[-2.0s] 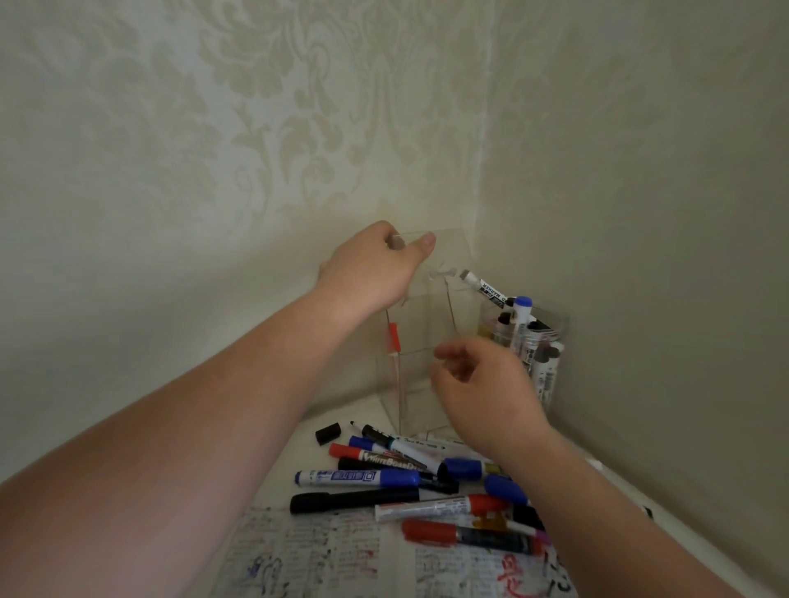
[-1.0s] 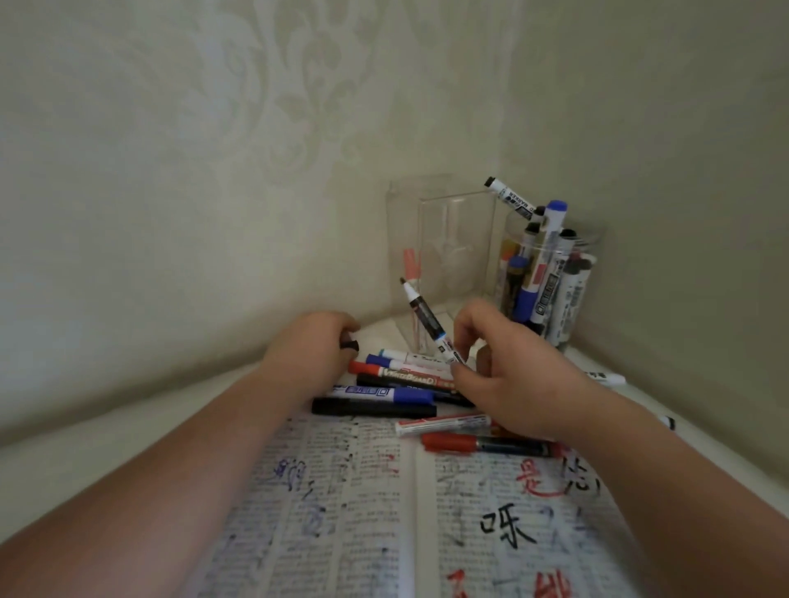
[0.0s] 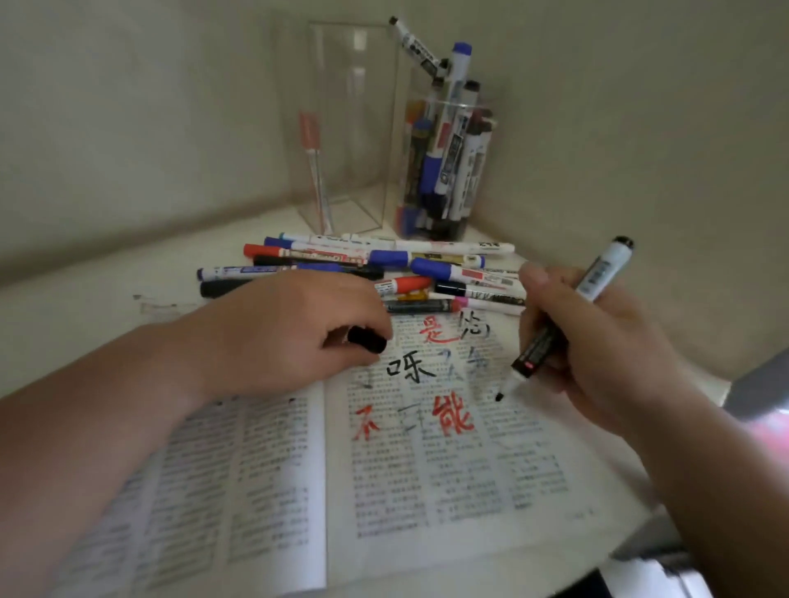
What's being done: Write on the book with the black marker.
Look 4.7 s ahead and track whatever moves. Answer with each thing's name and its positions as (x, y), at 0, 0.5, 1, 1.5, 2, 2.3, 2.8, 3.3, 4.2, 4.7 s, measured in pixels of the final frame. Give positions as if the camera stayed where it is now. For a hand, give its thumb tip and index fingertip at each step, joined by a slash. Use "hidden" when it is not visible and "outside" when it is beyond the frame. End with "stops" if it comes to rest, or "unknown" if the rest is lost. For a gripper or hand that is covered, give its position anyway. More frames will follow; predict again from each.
white marker with black tip: (567, 317) (596, 342) (568, 337) (577, 348) (574, 350) (584, 342) (603, 328) (594, 345) (594, 317) (459, 258)
black marker cap: (366, 339) (391, 354) (392, 352) (392, 350) (392, 350) (391, 351) (391, 354) (404, 343) (402, 354) (395, 352)
left hand: (381, 352)/(395, 338) (400, 355)/(416, 342) (395, 351)/(402, 359) (402, 353)/(419, 341) (401, 357)/(422, 340) (402, 358)/(421, 342) (401, 364)/(421, 344) (408, 345)/(433, 320) (419, 380)/(443, 308) (415, 373)/(432, 253)
right hand: (514, 257)/(535, 325) (514, 373)/(528, 379) (494, 378)/(510, 394) (501, 384)/(517, 395) (506, 382)/(520, 393) (498, 369)/(519, 378) (519, 333)/(529, 348) (514, 373)/(520, 371) (500, 332)/(499, 311) (411, 309)/(410, 302)

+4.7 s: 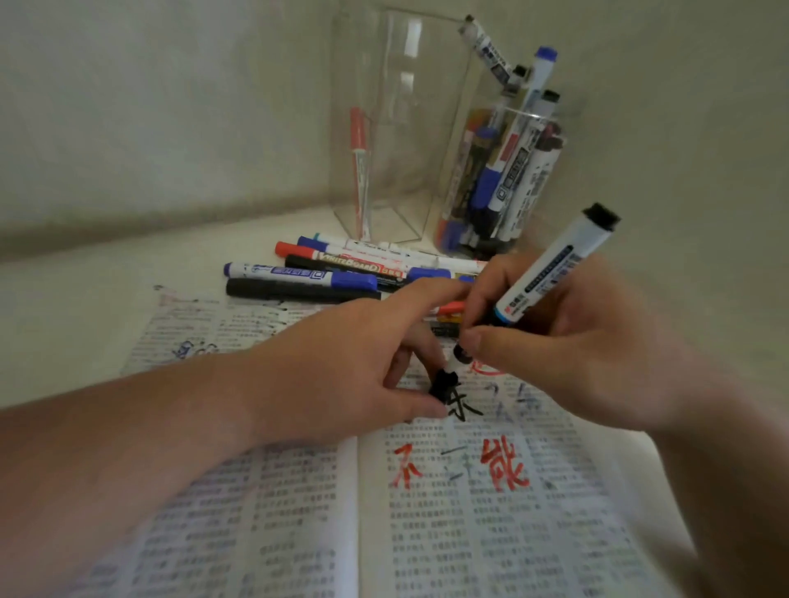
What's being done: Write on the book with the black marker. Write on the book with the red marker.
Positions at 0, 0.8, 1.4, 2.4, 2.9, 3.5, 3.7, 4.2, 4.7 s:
white marker with black tip: (533, 286) (488, 310) (467, 202) (91, 258) stops
black marker cap: (443, 386) (442, 379) (377, 243) (110, 268) outside outside outside hidden hidden
red marker with black barrel: (444, 329) (444, 329) (444, 329) (440, 326) (438, 324) (453, 281) (457, 257) (466, 257) (532, 228)
red marker cap: hidden hidden (393, 328) (393, 328) (393, 328) (368, 304) (365, 268) (367, 276) (369, 285)
left hand: (461, 412)/(497, 276) (461, 399)/(486, 264) (389, 258)/(389, 245) (28, 230)/(35, 230) (336, 260)/(336, 257) (404, 307)/(417, 280) (393, 277)/(411, 261) (416, 280)/(431, 278) (421, 302)/(426, 257)
right hand: (470, 339)/(469, 331) (434, 354)/(423, 337) (476, 133)/(480, 165) (225, 189)/(216, 192) (442, 323)/(442, 312) (429, 290)/(428, 275) (409, 275)/(422, 251) (416, 261)/(427, 272) (502, 210)/(518, 223)

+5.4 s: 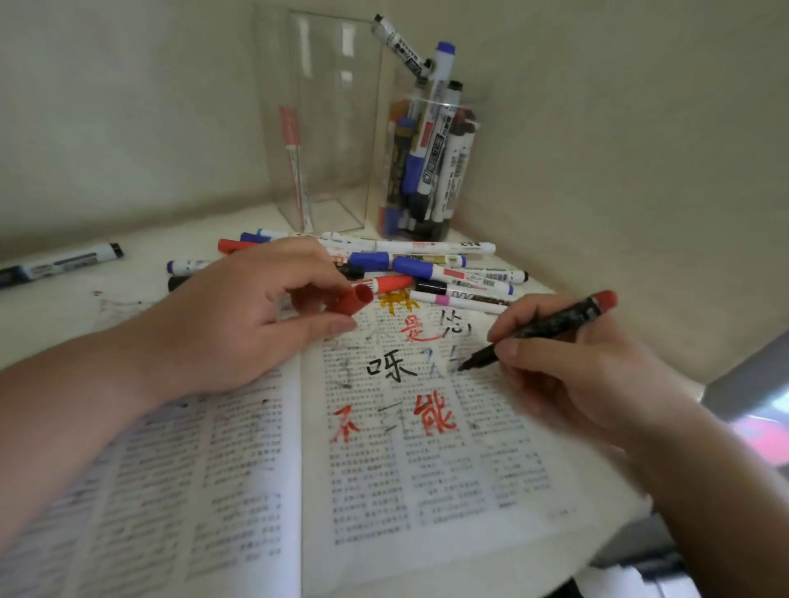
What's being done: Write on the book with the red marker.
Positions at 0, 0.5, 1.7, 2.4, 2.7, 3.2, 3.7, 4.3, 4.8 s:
red marker with black barrel: (540, 329) (561, 340) (572, 333) (561, 341) (560, 342) (566, 343) (458, 224) (333, 168) (317, 213)
red marker cap: (353, 298) (348, 327) (352, 324) (355, 325) (355, 325) (355, 325) (348, 312) (296, 243) (236, 213)
left hand: (356, 324)/(365, 305) (348, 356)/(361, 318) (355, 359)/(365, 314) (371, 360)/(367, 315) (371, 358)/(366, 317) (363, 352)/(368, 314) (367, 338)/(356, 315) (317, 254)/(314, 255) (277, 224)/(293, 218)
right hand: (497, 356)/(497, 345) (509, 355)/(517, 366) (520, 347)/(526, 356) (514, 358)/(526, 370) (511, 361)/(523, 371) (519, 366)/(538, 378) (406, 258)/(417, 257) (286, 207)/(307, 211) (326, 227)/(335, 219)

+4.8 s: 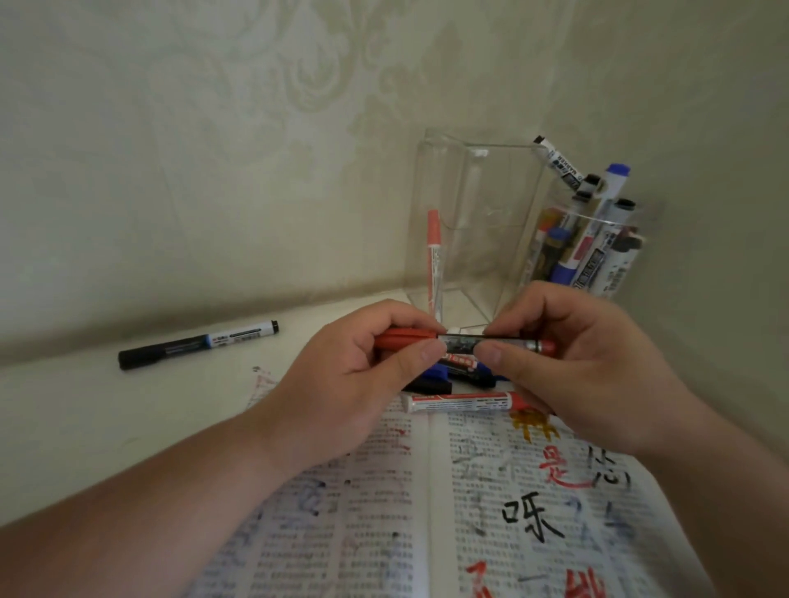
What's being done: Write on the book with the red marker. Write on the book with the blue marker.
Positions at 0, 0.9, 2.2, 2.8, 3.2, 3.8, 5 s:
red marker with black barrel: (481, 344) (301, 319) (218, 337) stops
red marker cap: (404, 339) (221, 308) (166, 349) (166, 349) (166, 349) (166, 349) hidden
blue marker with white and gold barrel: hidden hidden (611, 428) (594, 392) (535, 395) (520, 347) outside
blue marker cap: hidden hidden (556, 418) (548, 380) (464, 388) hidden (623, 476)
left hand: (436, 347)/(446, 336) (273, 319)/(271, 314) (455, 372)/(440, 378) (486, 409)/(484, 395) (509, 397)/(514, 392) (489, 384)/(506, 357) (683, 523)/(689, 515)
right hand: (488, 359)/(497, 351) (316, 320)/(319, 320) (577, 384)/(556, 368) (557, 401)/(557, 386) (497, 405)/(472, 366) (500, 347)/(487, 356) (726, 588)/(746, 585)

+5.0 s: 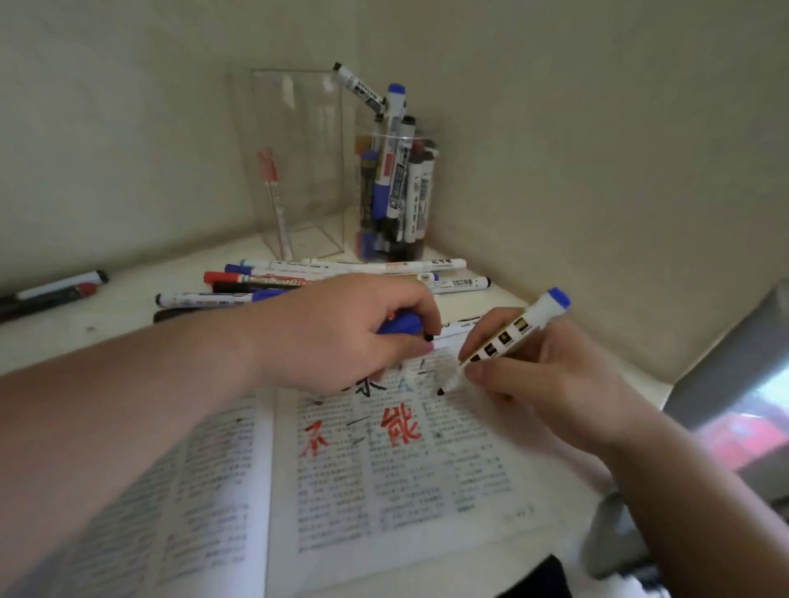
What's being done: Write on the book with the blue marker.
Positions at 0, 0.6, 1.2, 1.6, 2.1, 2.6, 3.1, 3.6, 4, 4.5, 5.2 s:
blue marker with white and gold barrel: (505, 339) (507, 350) (510, 367) (538, 338) (521, 349) (532, 338) (530, 341) (527, 344) (520, 337) (484, 157) (363, 224)
blue marker cap: (401, 324) (393, 347) (393, 349) (393, 349) (393, 350) (394, 350) (393, 350) (393, 350) (393, 350) (350, 213) (270, 268)
left hand: (439, 344)/(443, 338) (430, 365)/(448, 347) (430, 366)/(443, 349) (429, 367)/(444, 350) (429, 371)/(443, 350) (427, 371)/(441, 351) (426, 372)/(441, 352) (429, 371)/(444, 352) (428, 372)/(441, 347) (375, 227)/(350, 209) (273, 279)/(286, 260)
right hand: (466, 377)/(473, 370) (466, 373)/(458, 373) (467, 398)/(461, 398) (477, 361)/(496, 372) (468, 368)/(472, 373) (484, 367)/(492, 376) (484, 371)/(497, 379) (477, 374)/(490, 383) (482, 367)/(499, 382) (449, 133)/(437, 155) (336, 230)/(339, 232)

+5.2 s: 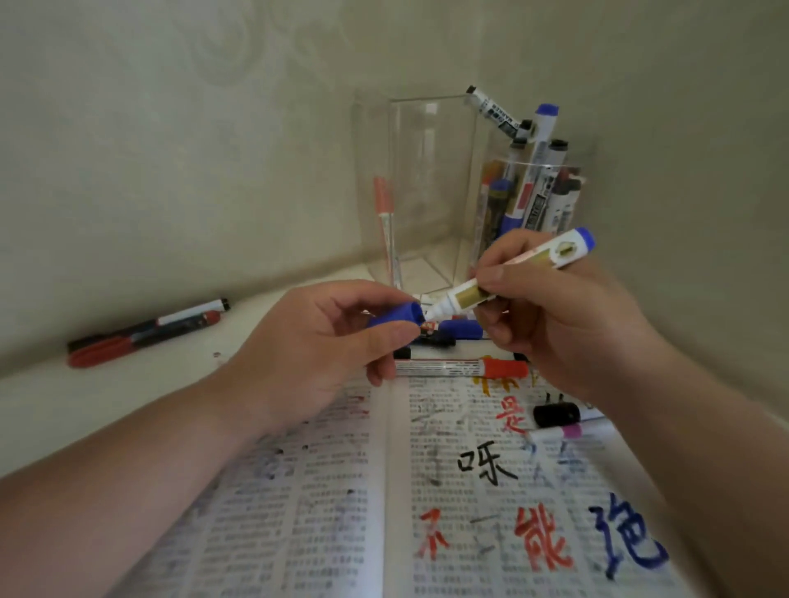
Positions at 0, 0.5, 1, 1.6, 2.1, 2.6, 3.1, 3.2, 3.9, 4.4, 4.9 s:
blue marker with white and gold barrel: (512, 274) (485, 294) (475, 320) (493, 278) (480, 270) (520, 181) (502, 127) (469, 137) (413, 229) stops
blue marker cap: (397, 317) (379, 321) (383, 334) (415, 297) (405, 283) (448, 202) (437, 153) (416, 174) (385, 259) stops
clear plastic box with lid: (415, 191) (415, 191) (415, 191) (415, 191) (426, 189) (417, 195) (418, 180) (420, 176) (420, 198) (424, 180) (424, 180)
blue-capped marker with gold label: (469, 329) (469, 329) (469, 329) (469, 329) (469, 329) (469, 329) (469, 329) (469, 329) (469, 329) (512, 326) (448, 327)
left hand: (409, 336)/(419, 311) (391, 329)/(402, 312) (400, 329)/(411, 322) (409, 259)/(398, 224) (440, 175)/(390, 37) (437, 69)/(378, 15) outside/(372, 42) outside/(375, 46) (441, 113)/(381, 73) (420, 321)/(431, 294) (440, 359)/(434, 307)
right hand: (481, 280)/(489, 286) (459, 316)/(454, 293) (456, 327)/(448, 307) (471, 274)/(479, 268) (502, 248)/(472, 248) (534, 148)/(541, 152) (520, 76)/(516, 83) (489, 82)/(488, 83) (504, 293)/(502, 295) (487, 326)/(464, 321) (448, 325)/(426, 309)

